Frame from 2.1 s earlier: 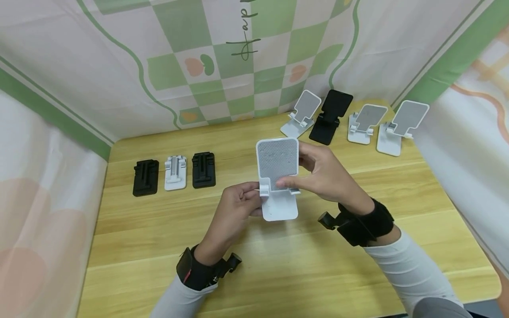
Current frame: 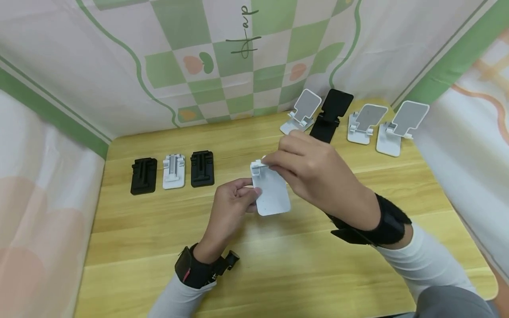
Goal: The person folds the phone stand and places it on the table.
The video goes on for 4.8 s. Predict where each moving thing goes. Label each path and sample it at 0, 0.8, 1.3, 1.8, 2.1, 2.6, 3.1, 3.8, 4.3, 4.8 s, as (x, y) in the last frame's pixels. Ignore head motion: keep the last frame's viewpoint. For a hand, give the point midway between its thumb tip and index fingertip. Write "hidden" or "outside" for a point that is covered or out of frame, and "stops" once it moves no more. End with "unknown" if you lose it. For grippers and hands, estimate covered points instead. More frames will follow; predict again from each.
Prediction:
white folding phone stand: (270, 187) (253, 172) (249, 175) (254, 179) (255, 181) (256, 182) (256, 184) (253, 178) (249, 175) (235, 164)
left hand: (268, 187) (249, 175) (245, 176) (247, 180) (248, 181) (248, 179) (252, 183) (257, 182) (254, 180) (243, 177)
right hand: (278, 164) (260, 193) (268, 177) (273, 174) (274, 177) (275, 178) (275, 181) (271, 182) (263, 184) (295, 126)

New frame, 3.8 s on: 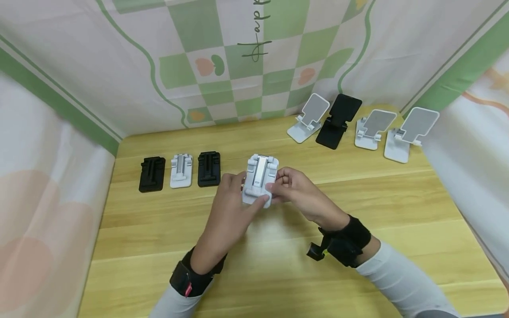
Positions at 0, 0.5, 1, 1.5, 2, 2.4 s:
white folding phone stand: (260, 179) (256, 177) (242, 165) stops
left hand: (264, 184) (261, 181) (249, 178) stops
right hand: (277, 184) (270, 186) (303, 129) (325, 94) (328, 98) (334, 100)

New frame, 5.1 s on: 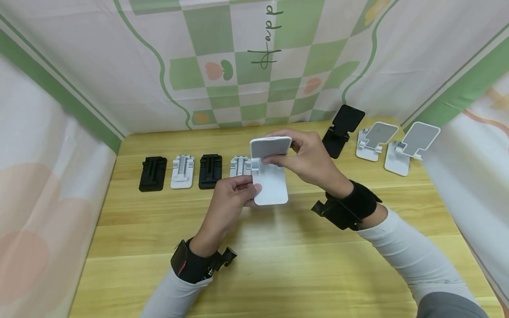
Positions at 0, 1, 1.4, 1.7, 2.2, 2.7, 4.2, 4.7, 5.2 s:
white folding phone stand: (270, 170) (261, 172) (258, 176) (251, 165) (246, 163) (249, 167) (250, 170) (246, 169) (232, 176)
left hand: (268, 184) (263, 181) (260, 179) (252, 173) (246, 170) (246, 172) (247, 169) (250, 173) (238, 185)
right hand: (273, 152) (261, 143) (261, 161) (256, 174) (251, 180) (266, 164) (265, 175) (255, 179) (261, 173)

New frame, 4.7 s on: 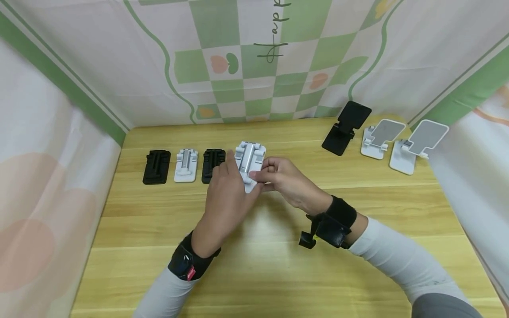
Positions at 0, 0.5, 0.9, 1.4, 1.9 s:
white folding phone stand: (250, 164) (236, 171) (156, 193) (141, 201) (144, 204)
left hand: (254, 169) (242, 180) (163, 203) (147, 215) (151, 218)
right hand: (259, 175) (265, 168) (336, 111) (364, 102) (365, 101)

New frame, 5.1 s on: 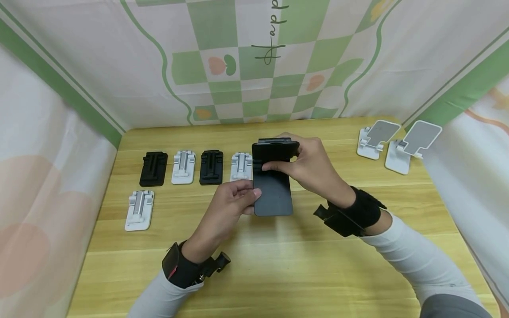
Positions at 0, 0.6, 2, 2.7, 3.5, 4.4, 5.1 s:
black folding phone stand: (273, 178) (265, 179) (245, 169) (248, 171) (247, 175) (216, 184) (166, 204)
left hand: (268, 190) (263, 190) (242, 174) (238, 171) (242, 174) (221, 193) (171, 217)
right hand: (271, 156) (273, 149) (270, 167) (267, 170) (268, 179) (287, 167) (396, 122)

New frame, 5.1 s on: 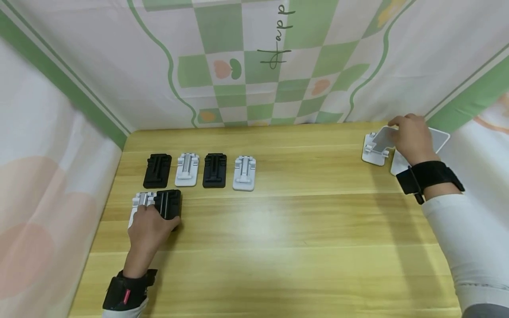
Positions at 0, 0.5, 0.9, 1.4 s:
white folding phone stand: (379, 146) (379, 145) (379, 145) (367, 141)
left hand: (173, 220) (179, 218) (182, 220) (183, 201)
right hand: (402, 127) (401, 128) (401, 127) (389, 121)

